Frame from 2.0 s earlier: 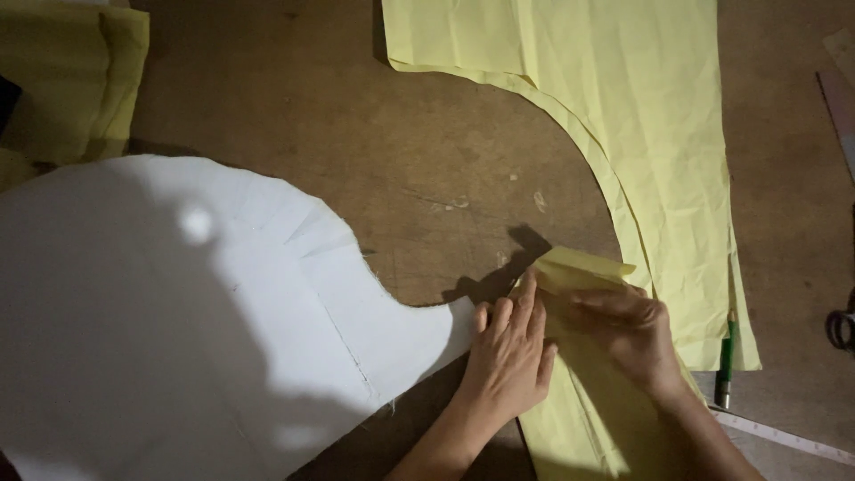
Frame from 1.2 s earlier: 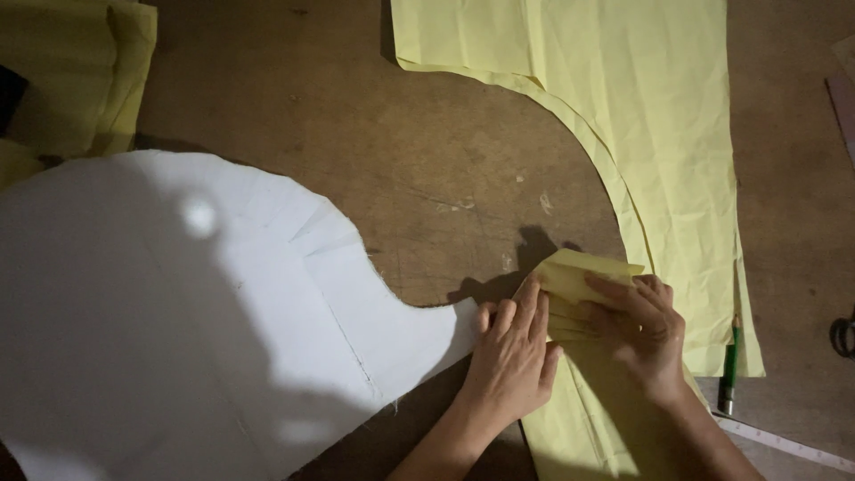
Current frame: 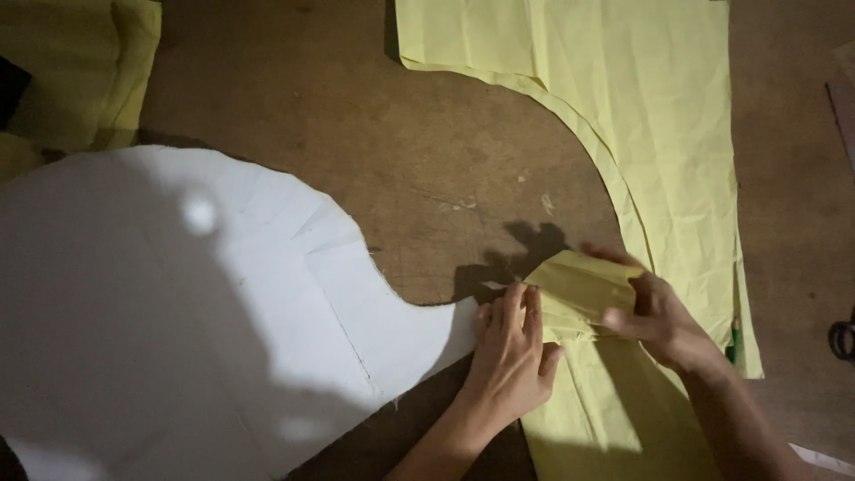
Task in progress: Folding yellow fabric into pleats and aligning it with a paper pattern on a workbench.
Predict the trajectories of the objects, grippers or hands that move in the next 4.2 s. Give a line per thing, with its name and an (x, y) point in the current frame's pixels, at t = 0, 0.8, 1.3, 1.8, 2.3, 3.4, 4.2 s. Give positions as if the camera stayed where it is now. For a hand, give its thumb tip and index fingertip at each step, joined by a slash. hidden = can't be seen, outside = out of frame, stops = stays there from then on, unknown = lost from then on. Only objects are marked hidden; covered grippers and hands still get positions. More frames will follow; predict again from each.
left hand: (564, 349)/(534, 292) (564, 350)/(535, 288) (563, 347)/(535, 309) (554, 348)/(535, 310) (558, 347)/(537, 310) (565, 347)/(538, 300) (564, 346)/(538, 303)
right hand: (608, 318)/(587, 254) (586, 302)/(568, 248) (600, 312)/(631, 260) (593, 315)/(595, 285) (605, 301)/(588, 299) (595, 302)/(593, 291) (584, 307)/(596, 289)

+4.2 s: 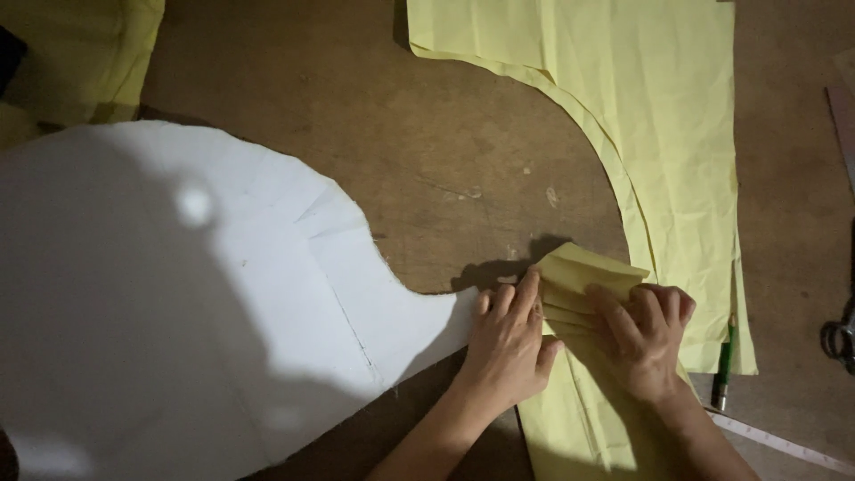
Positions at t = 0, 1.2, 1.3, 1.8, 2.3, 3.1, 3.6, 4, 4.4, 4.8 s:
small pleated yellow pattern piece: (592, 369) (589, 380) (589, 380) (588, 381) (579, 387) (579, 391) (581, 389) (586, 385) (586, 389) (566, 391)
left hand: (561, 344)/(536, 300) (557, 350)/(530, 329) (556, 348)/(530, 327) (559, 355)/(546, 292) (562, 351)/(562, 300) (574, 359)/(570, 330) (566, 360)/(565, 333) (565, 356)/(577, 310) (579, 358)/(569, 331) (565, 362)/(558, 308)
right hand: (582, 306)/(595, 288) (561, 309)/(572, 291) (550, 323)/(572, 291) (563, 312)/(567, 297) (589, 351)/(587, 315) (581, 353)/(610, 322) (581, 361)/(600, 325) (584, 358)/(597, 327) (606, 335)/(613, 295) (602, 333)/(584, 302)

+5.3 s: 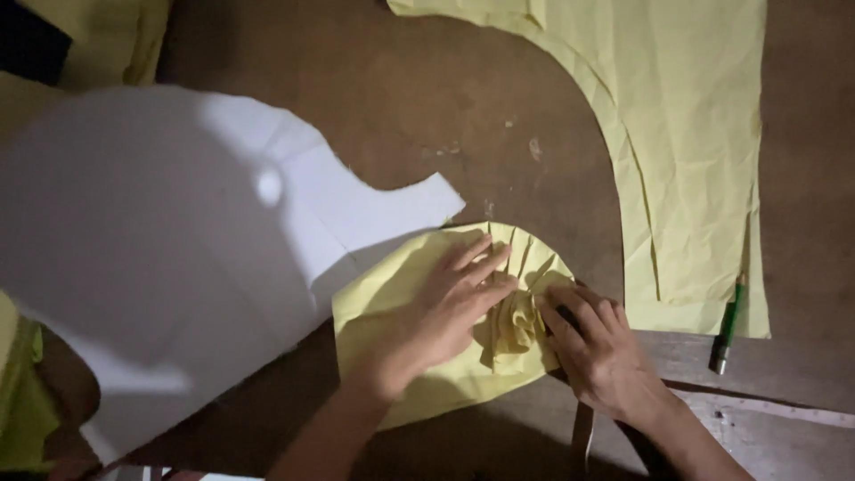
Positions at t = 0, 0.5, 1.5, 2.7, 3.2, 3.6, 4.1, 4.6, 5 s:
small pleated yellow pattern piece: (452, 321) (438, 299) (462, 250) stops
left hand: (461, 302)/(519, 283) (498, 355)/(516, 308) (495, 320)/(514, 317) (514, 346)/(521, 316) (508, 346)/(519, 321) (507, 330)/(526, 306) (512, 322)/(520, 319) (512, 323)/(521, 320) (524, 315)/(535, 322)
right hand: (549, 342)/(541, 299) (557, 343)/(543, 319) (557, 341)/(545, 313) (550, 344)/(550, 318) (550, 344)/(550, 315) (551, 345)/(553, 315) (552, 340)/(551, 321) (556, 345)/(553, 321) (548, 358)/(548, 332)

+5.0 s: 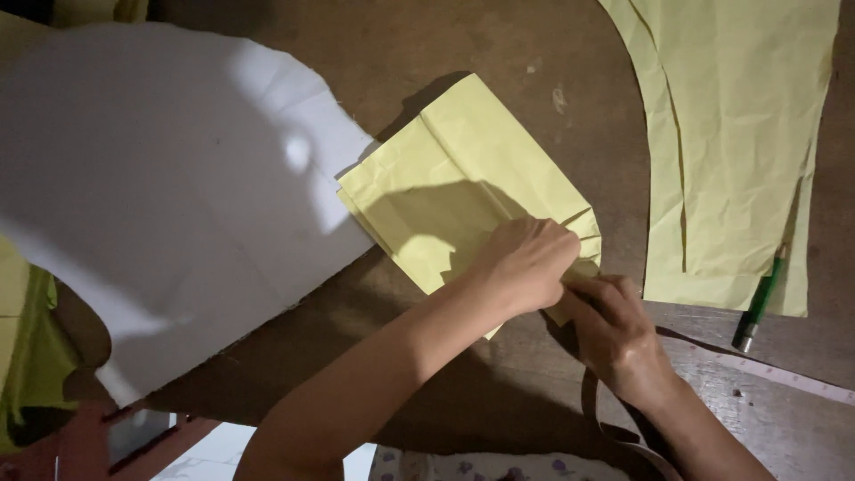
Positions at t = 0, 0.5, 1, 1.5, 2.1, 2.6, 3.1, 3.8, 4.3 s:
small pleated yellow pattern piece: (470, 200) (462, 201) (468, 201) (474, 204) (478, 200) (476, 203) (482, 211) (486, 221) (486, 223)
left hand: (535, 270)/(546, 277) (543, 262)/(548, 280) (529, 268)/(538, 273) (546, 301)/(547, 270) (528, 283)/(545, 271) (536, 276)/(545, 271) (542, 277)/(549, 268) (538, 268)/(554, 255) (534, 268)/(553, 258)
right hand: (557, 315)/(558, 287) (554, 308)/(555, 286) (557, 319)/(550, 291) (563, 326)/(553, 299) (594, 356)/(587, 333) (588, 361)/(599, 326) (583, 403)/(581, 354) (555, 367)/(580, 317) (533, 341)/(550, 284)

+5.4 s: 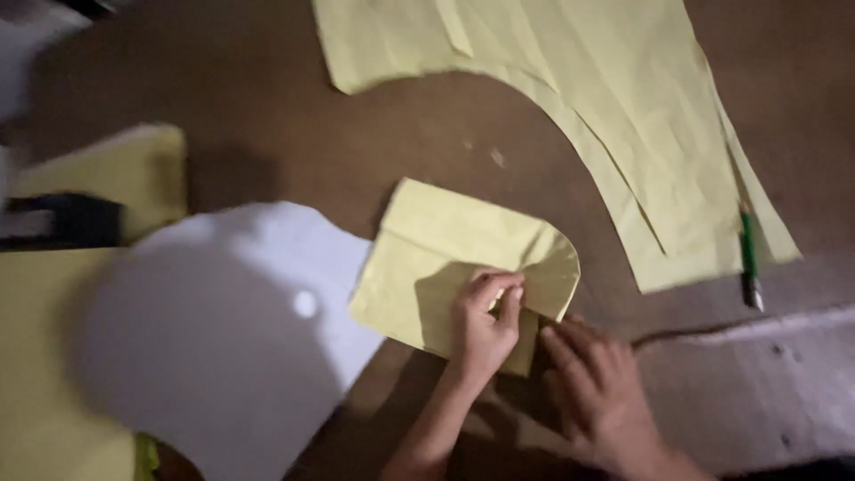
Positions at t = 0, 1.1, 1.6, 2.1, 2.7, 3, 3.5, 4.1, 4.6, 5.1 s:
small pleated yellow pattern piece: (461, 270) (470, 273) (465, 272) (458, 267) (455, 268) (454, 269) (448, 284) (459, 291) (468, 294) (528, 324)
left hand: (515, 288)/(521, 283) (535, 296)/(532, 282) (525, 308)/(538, 299) (539, 305)/(535, 294) (533, 307)/(533, 300) (540, 323)/(532, 293) unknown
right hand: (547, 379)/(546, 332) (580, 367)/(585, 316) (579, 360)/(572, 311) (580, 340)/(564, 312) (593, 335)/(557, 310) (574, 342)/(551, 310) (574, 339)/(553, 313) (573, 341)/(549, 306) (557, 283)/(540, 261) (550, 244)/(519, 226)

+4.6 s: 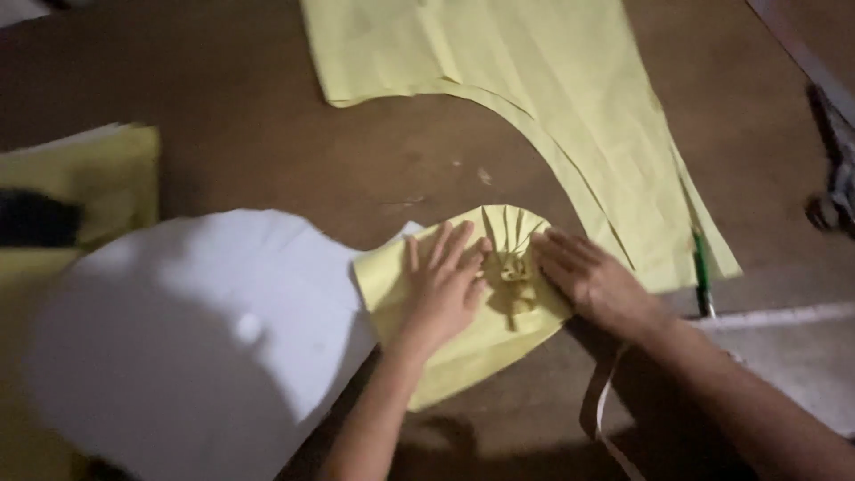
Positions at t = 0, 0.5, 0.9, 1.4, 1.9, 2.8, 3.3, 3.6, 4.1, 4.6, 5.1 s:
small pleated yellow pattern piece: (468, 297) (524, 326) (533, 342) (535, 343) (517, 332) (534, 269) (541, 349) (538, 352) (550, 345) (584, 343) (587, 339)
left hand: (483, 285)/(485, 253) (497, 342)/(465, 291) (465, 346)/(475, 323) (496, 334)/(463, 303) (484, 341)/(436, 297) (417, 363)/(426, 371) (493, 386)/(457, 323) (521, 326)/(498, 272) (521, 313)/(485, 288) (460, 307)/(474, 288) (496, 345)/(483, 289)
right hand: (554, 286)/(535, 266) (541, 253)/(515, 235) (524, 268)/(501, 257) (522, 260)/(522, 233) (534, 239)/(539, 233) (680, 232)/(685, 227) (537, 244)/(528, 217) (524, 253)/(511, 223) (501, 276)/(495, 266) (529, 324)/(510, 313) (526, 316)/(507, 298)

